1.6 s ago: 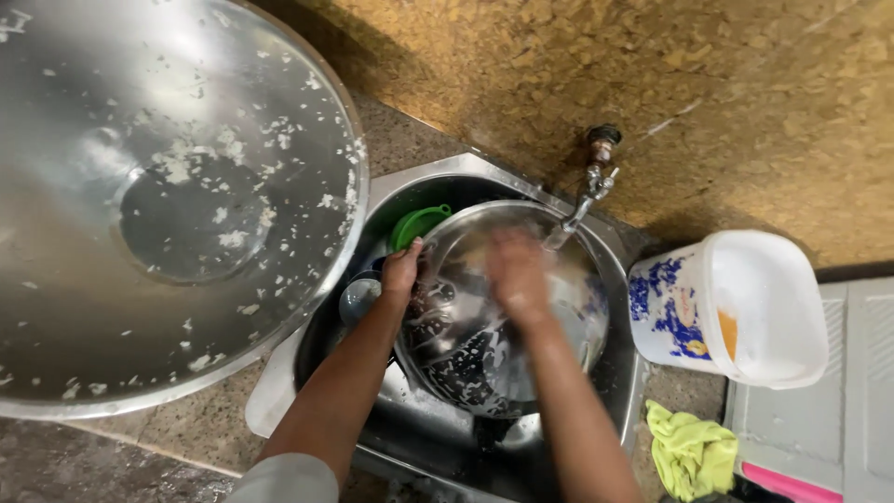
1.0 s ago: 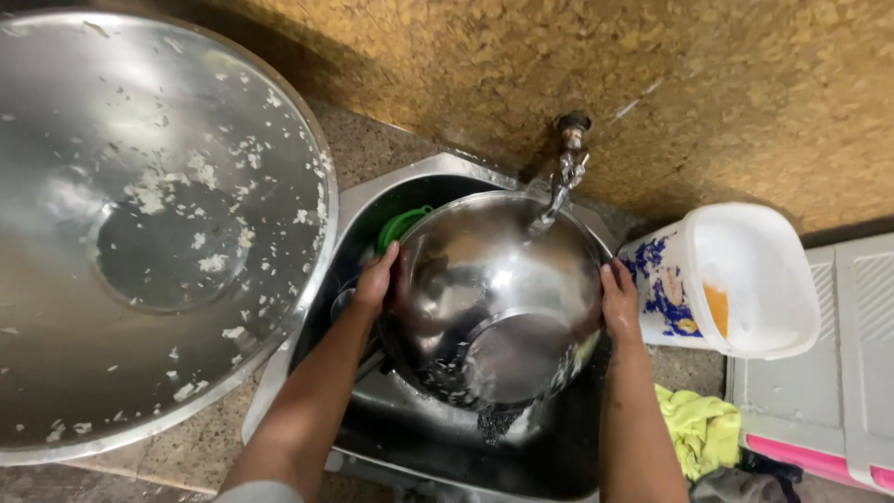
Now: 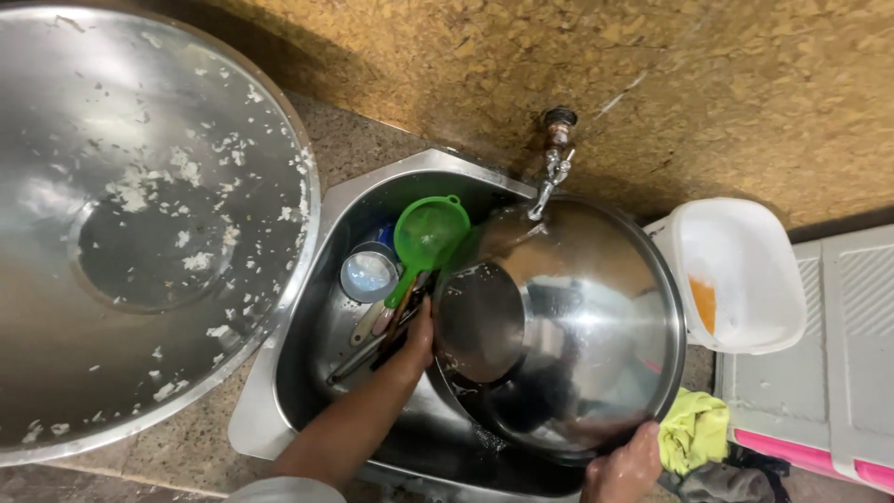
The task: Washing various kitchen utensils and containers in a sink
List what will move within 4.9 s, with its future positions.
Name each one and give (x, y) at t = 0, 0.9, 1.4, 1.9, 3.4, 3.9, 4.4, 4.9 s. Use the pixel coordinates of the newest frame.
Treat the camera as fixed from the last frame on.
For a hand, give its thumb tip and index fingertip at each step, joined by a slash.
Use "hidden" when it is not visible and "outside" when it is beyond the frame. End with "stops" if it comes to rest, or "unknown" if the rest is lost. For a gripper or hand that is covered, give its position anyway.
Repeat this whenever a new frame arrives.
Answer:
medium stainless steel bowl: (556, 328) (534, 333) (534, 336) (507, 342) (591, 360) (560, 371) (522, 384) (453, 298)
left hand: (425, 296)/(441, 300) (507, 303)/(508, 263) (401, 330)/(420, 339) (394, 271)/(407, 283) (471, 251)/(474, 267) (462, 268)/(467, 280) (412, 280)/(436, 280) (371, 298)/(373, 240)
right hand: (620, 445)/(634, 441) (578, 411)/(581, 389) (557, 430)/(549, 403) (618, 399)/(601, 376) unknown

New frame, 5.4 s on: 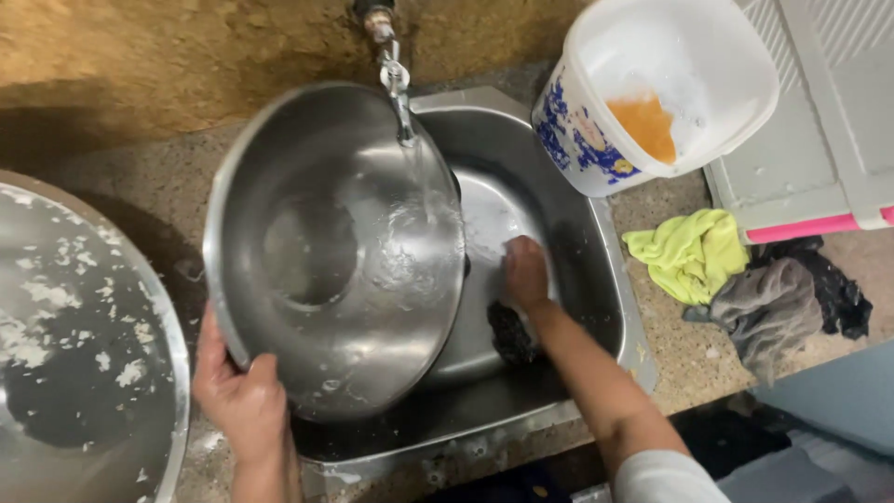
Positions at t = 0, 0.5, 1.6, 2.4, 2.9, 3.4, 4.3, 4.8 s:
medium stainless steel bowl: (335, 251) (303, 235) (359, 257) (401, 253) (406, 256) (415, 250) (508, 268) (509, 266)
dark green scouring pad: hidden (425, 251) (568, 284) (670, 197) stops
left hand: (265, 354)/(216, 293) (258, 369)/(196, 311) (285, 338)/(244, 273) (332, 308)/(304, 255) (333, 313)/(311, 259) (335, 325)/(303, 285) (452, 333)/(435, 308) (427, 235)/(441, 202)
right hand: (501, 257)/(493, 248) (420, 267)/(426, 242) (572, 319)/(574, 308) (447, 321)/(442, 298) (407, 303)/(396, 285) (420, 340)/(403, 317) (608, 278)/(609, 243) (605, 281)/(618, 247)

